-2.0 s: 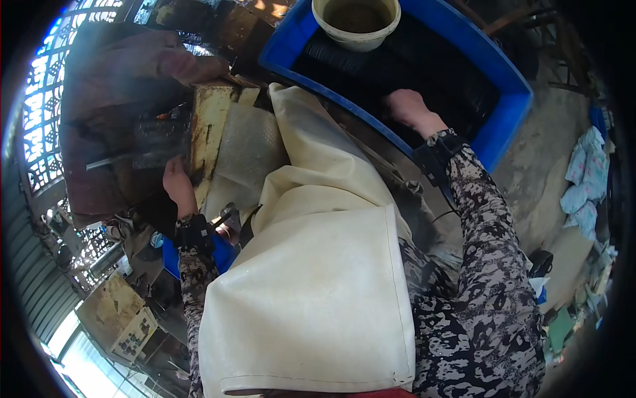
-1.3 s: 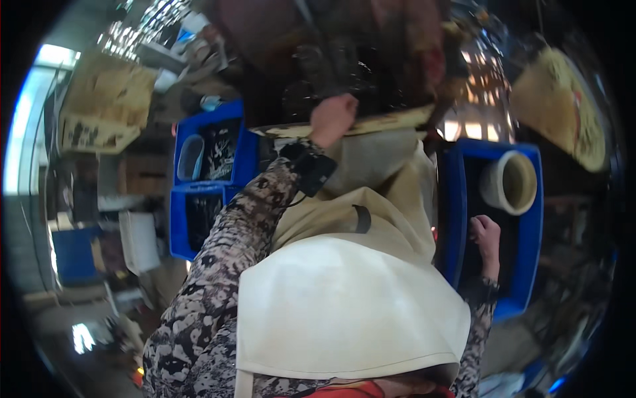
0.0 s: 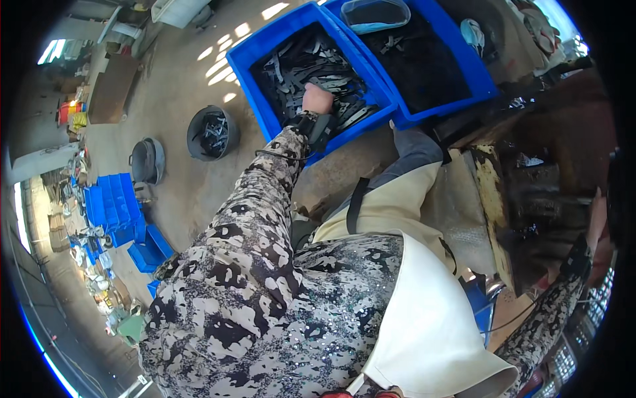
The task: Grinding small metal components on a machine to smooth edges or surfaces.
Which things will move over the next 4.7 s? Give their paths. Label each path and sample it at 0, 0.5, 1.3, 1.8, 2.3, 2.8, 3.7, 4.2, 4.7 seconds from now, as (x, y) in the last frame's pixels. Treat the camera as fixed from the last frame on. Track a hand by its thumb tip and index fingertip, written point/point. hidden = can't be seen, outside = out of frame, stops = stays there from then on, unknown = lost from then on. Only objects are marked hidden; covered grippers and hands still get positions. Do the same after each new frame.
flat dark metal strip: hidden (341, 67) (532, 178) (517, 178) (520, 147) (530, 154) (527, 159) hidden hidden
hinged grinding jig with metal lever: (576, 192) (577, 192) (534, 273) (519, 269) (575, 246) (585, 199) (585, 223) (529, 274) (519, 271)
left hand: (331, 94)/(315, 93) (341, 81)/(337, 76) (525, 158)/(535, 160) (514, 166)/(513, 163) (509, 152)/(523, 151) (511, 160)/(527, 157) (508, 159)/(521, 156) (510, 156)/(516, 156) (501, 159)/(498, 156)
right hand: (596, 185)/(595, 196) (601, 180)/(602, 189) (500, 251)/(507, 253) (477, 253)/(485, 256) (559, 222)/(558, 233) (596, 178)/(593, 184) (591, 194)/(589, 199) (485, 248)/(488, 260) (472, 249)/(478, 257)

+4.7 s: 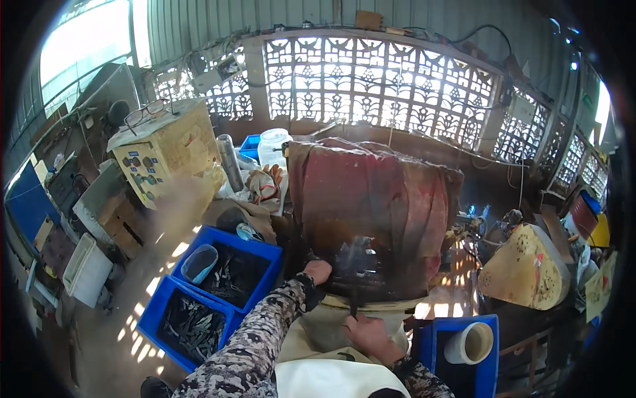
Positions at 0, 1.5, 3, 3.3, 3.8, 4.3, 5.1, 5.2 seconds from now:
flat dark metal strip: hidden (346, 336) (390, 184) (391, 172) (385, 193) (352, 257) (342, 294) (345, 292)
flat dark metal strip: hidden hidden hidden hidden hidden (252, 260) (365, 285) (368, 284)
hinged grinding jig with metal lever: (354, 301) (352, 306) (383, 218) (388, 208) (377, 226) (363, 214) stops
left hand: (325, 272)/(325, 273) (331, 270)/(343, 266) (215, 288)/(217, 286) (235, 287)/(235, 287) (244, 288)/(245, 288) (241, 256)/(243, 256) (340, 280)/(346, 279) (342, 278)/(347, 277)
right hand: (344, 329)/(353, 326) (352, 340)/(348, 323) (395, 198)/(386, 187) (394, 186)/(389, 179) (377, 200)/(387, 192) (358, 263)/(355, 263) (349, 284)/(346, 274) (353, 282)/(347, 273)

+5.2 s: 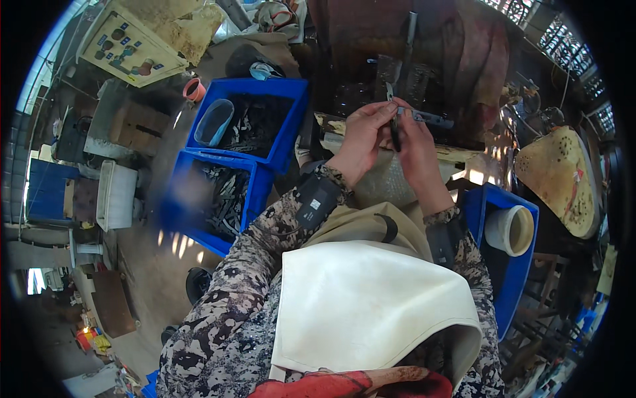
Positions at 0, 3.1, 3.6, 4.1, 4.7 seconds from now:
flat dark metal strip: (424, 117) hidden hidden hidden (380, 84)
left hand: (390, 105)/(396, 106) (362, 98)/(367, 90) (358, 97)/(364, 90) (361, 91)/(366, 85) (397, 86)/(416, 90)

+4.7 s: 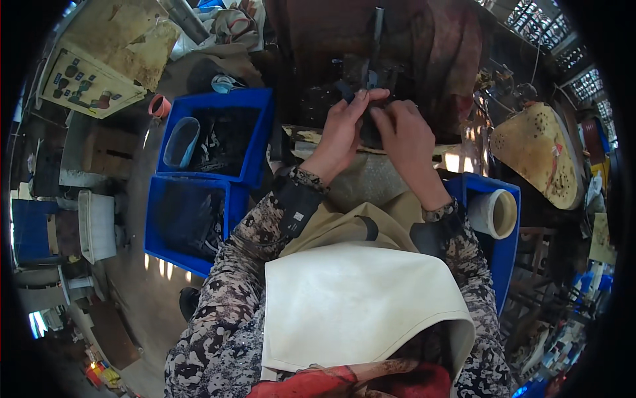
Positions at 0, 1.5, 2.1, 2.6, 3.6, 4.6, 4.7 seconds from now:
flat dark metal strip: hidden (383, 2) (368, 158) (386, 159) (396, 143) (386, 173) (399, 144)
flat dark metal strip: (348, 92) (306, 84) (348, 89) (350, 88) (353, 88) hidden hidden
hinged grinding jig with metal lever: (378, 32) (386, 46) (379, 144) (375, 155) (376, 160) (373, 143) (373, 133)
left hand: (367, 93)/(387, 94) (306, 92)/(308, 78) (332, 97)/(337, 90) (328, 108)/(326, 109) (335, 95)/(344, 88) (314, 103)/(325, 91) (284, 104)/(291, 93)
right hand: (382, 111)/(389, 110) (381, 10)/(389, 8) (382, 169)/(380, 153) (375, 165)/(376, 162) (390, 150)/(388, 149) (382, 175)/(382, 158) (388, 145)/(391, 127)

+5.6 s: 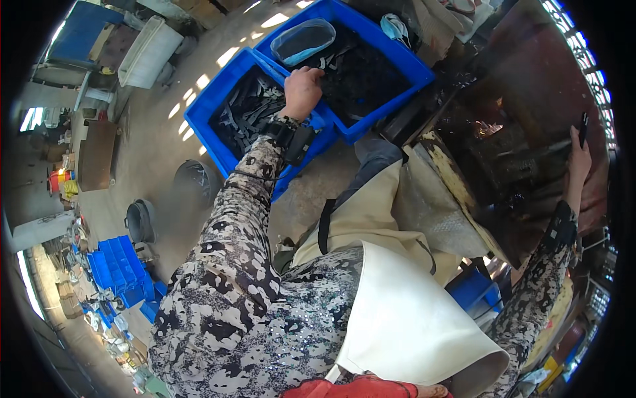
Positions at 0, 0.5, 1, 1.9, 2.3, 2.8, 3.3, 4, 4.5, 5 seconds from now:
flat dark metal strip: (583, 128) (555, 192) (539, 232) (530, 228) (528, 214) (526, 205) (517, 210) hidden hidden hidden
flat dark metal strip: hidden hidden hidden (376, 64) (449, 98) (504, 141) (543, 161) hidden hidden hidden
left hand: (317, 78)/(323, 74) (355, 81)/(350, 71) (358, 77)/(358, 75) (376, 75)/(377, 76) (447, 105)/(452, 103) (486, 140)/(495, 136) (470, 153)/(489, 152) unknown
right hand: (572, 128)/(575, 127) (543, 202)/(549, 190) (529, 232)/(530, 225) (522, 236)/(517, 226) (516, 224)/(517, 217) (517, 212)/(515, 211) (504, 217)/(503, 220) unknown

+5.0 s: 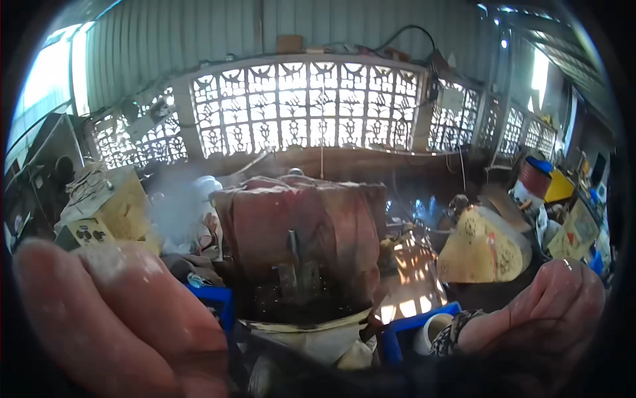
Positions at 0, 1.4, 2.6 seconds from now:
left hand: outside/(200, 342) outside/(170, 385) unknown
right hand: (519, 363)/(517, 356) (393, 384)/(415, 379) (535, 161)/(553, 160)

